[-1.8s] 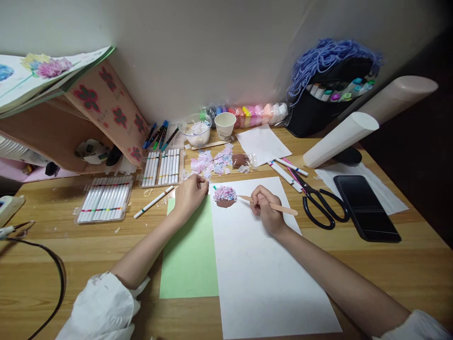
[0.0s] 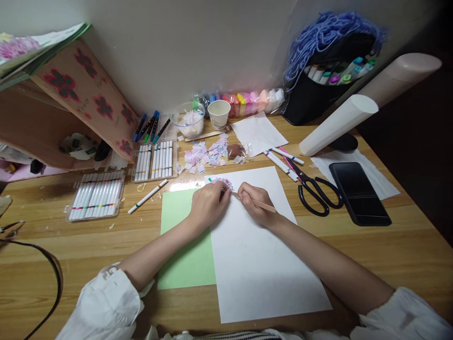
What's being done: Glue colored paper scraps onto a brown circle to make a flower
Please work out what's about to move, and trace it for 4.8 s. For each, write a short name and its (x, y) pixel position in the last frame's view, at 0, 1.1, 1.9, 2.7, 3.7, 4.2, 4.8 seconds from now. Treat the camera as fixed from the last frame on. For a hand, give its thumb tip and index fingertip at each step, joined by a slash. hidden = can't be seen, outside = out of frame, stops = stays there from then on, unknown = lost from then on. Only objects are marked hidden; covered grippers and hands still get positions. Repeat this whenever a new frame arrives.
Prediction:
wooden craft stick tool: (255, 202) (236, 181) (264, 194) (265, 195) (244, 210) (242, 209) (231, 176)
left hand: (228, 190)/(224, 192) (200, 187)/(199, 189) (196, 171)/(196, 174) (194, 176)/(194, 178) (208, 194)/(209, 202) (210, 192)/(209, 192) (193, 185)/(196, 187)
right hand: (242, 192)/(243, 201) (233, 180)/(241, 189) (252, 184)/(253, 197) (252, 185)/(253, 196) (231, 200)/(229, 208) (230, 200)/(227, 206) (222, 176)/(224, 184)

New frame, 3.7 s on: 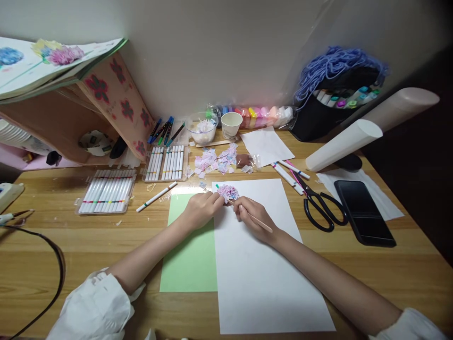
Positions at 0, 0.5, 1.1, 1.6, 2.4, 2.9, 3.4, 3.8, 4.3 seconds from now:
wooden craft stick tool: (252, 217) (249, 217) (241, 184) (265, 203) (264, 209) (244, 207) (245, 213) (255, 215) (248, 210)
small lilac paper scrap: hidden hidden hidden (202, 182) (214, 198) (224, 200) (226, 208) (223, 202) hidden
left hand: (217, 199)/(216, 206) (219, 197)/(217, 197) (202, 189)/(204, 191) (201, 186)/(199, 186) (216, 198)/(214, 194) (224, 206)/(220, 196) (223, 207)/(223, 198) (219, 201)/(219, 190) (218, 199)/(221, 189)
right hand: (240, 206)/(236, 215) (238, 206)/(234, 212) (231, 182)/(234, 190) (255, 192)/(255, 202) (251, 196)/(248, 206) (230, 207)/(232, 204) (230, 208)/(238, 210) (248, 201)/(240, 205) (235, 202)/(235, 208)

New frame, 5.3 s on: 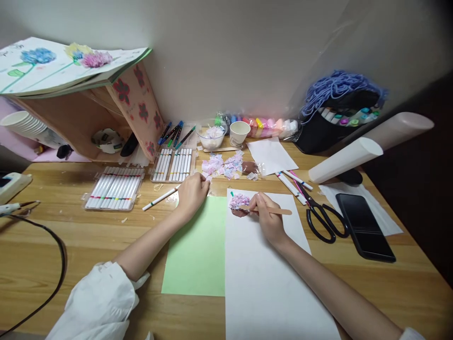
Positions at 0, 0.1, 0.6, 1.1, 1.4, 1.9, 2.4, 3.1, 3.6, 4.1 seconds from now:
wooden craft stick tool: (264, 210) (264, 210) (270, 209) (291, 210) (279, 202) (271, 207) (254, 214) (247, 209) (245, 206) (242, 194)
small pale pink paper scrap: hidden hidden (214, 192) (214, 192) (213, 193) (221, 202) (226, 206) hidden hidden hidden
left hand: (207, 181)/(204, 182) (207, 181)/(205, 183) (211, 193)/(208, 197) (212, 195)/(209, 198) (208, 192)/(208, 193) (216, 199)/(214, 202) (221, 204)/(219, 207) (217, 197)/(215, 200) stops
right hand: (256, 195)/(252, 210) (258, 196)/(253, 211) (265, 194)/(254, 209) (293, 195)/(279, 208) (282, 187)/(268, 201) (281, 191)/(267, 206) (245, 203)/(243, 214) (236, 199)/(235, 210) (235, 195)/(237, 208) (235, 181)/(234, 196)

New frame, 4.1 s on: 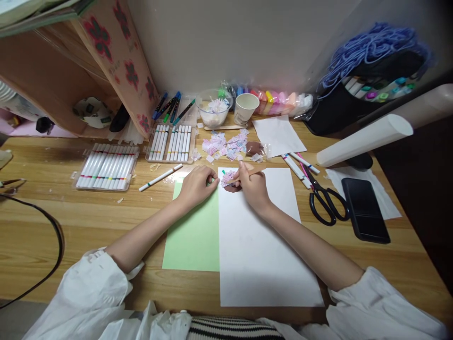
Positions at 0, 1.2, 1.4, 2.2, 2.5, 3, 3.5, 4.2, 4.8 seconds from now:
wooden craft stick tool: (246, 176) (244, 183) (244, 182) (245, 179) (266, 190) (274, 194) (266, 197) (258, 194) (250, 197)
white paper sheet: (263, 232) (263, 232) (263, 232) (263, 232) (263, 232) (263, 232) (263, 232) (251, 234) (251, 237)
brown circle with paper petals: (231, 181) (231, 181) (231, 181) (231, 181) (231, 181) (231, 181) (231, 181) (219, 182) (218, 184)
left hand: (217, 180)/(214, 181) (216, 179)/(215, 181) (216, 180)/(215, 181) (216, 180)/(214, 181) (214, 179)/(214, 181) (199, 159)/(198, 158) (206, 149)/(202, 151) (225, 191)/(220, 191) (223, 183)/(220, 184)
right hand: (239, 162)/(236, 178) (232, 172)/(231, 189) (234, 172)/(234, 188) (234, 169)/(233, 185) (263, 177)/(251, 193) (276, 178)/(261, 193) (270, 183)/(255, 197) (257, 179)/(246, 193) (241, 186)/(237, 195)

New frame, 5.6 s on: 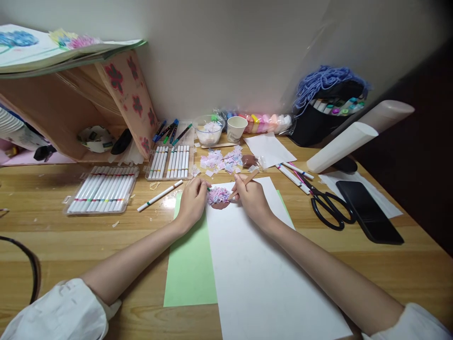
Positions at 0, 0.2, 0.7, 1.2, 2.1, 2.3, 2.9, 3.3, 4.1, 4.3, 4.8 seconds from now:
wooden craft stick tool: (244, 184) (245, 192) (248, 199) (248, 191) (245, 163) (251, 172) (254, 207) (269, 209) (260, 210) (259, 210) (258, 193)
left hand: (205, 183)/(210, 189) (204, 182)/(209, 189) (205, 183)/(210, 189) (205, 183)/(210, 189) (205, 183)/(210, 190) (206, 183)/(211, 189) (230, 205)/(225, 207) (230, 202)/(225, 206) (220, 193)/(220, 194) (205, 188)/(211, 187) (204, 191)/(212, 188)
right hand: (235, 174)/(234, 191) (235, 183)/(235, 201) (239, 187)/(236, 204) (240, 181)/(237, 198) (233, 168)/(231, 171) (235, 170)/(241, 171) (234, 211)/(241, 208) (257, 195)/(252, 214) (248, 196)/(245, 214) (247, 197)/(245, 214) (246, 178)/(245, 198)

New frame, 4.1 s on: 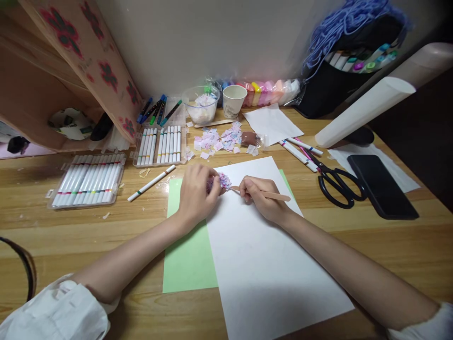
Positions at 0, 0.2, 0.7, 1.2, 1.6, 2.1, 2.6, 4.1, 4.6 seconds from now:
wooden craft stick tool: (260, 193) (259, 193) (258, 174) (259, 180) (255, 179) (255, 169) (269, 172) (250, 191) (268, 189)
left hand: (216, 177)/(216, 178) (198, 173)/(205, 170) (198, 175)/(206, 172) (198, 175)/(206, 173) (199, 175)/(206, 173) (199, 175)/(206, 173) (199, 160)/(203, 157) (219, 187)/(216, 193) (221, 197)/(220, 198)
right hand: (246, 179)/(244, 198) (246, 180)/(243, 198) (244, 158)/(244, 181) (245, 165)/(244, 187) (239, 165)/(242, 186) (240, 155)/(245, 178) (260, 154)/(257, 178) (226, 190)/(233, 190) (258, 175)/(246, 184)

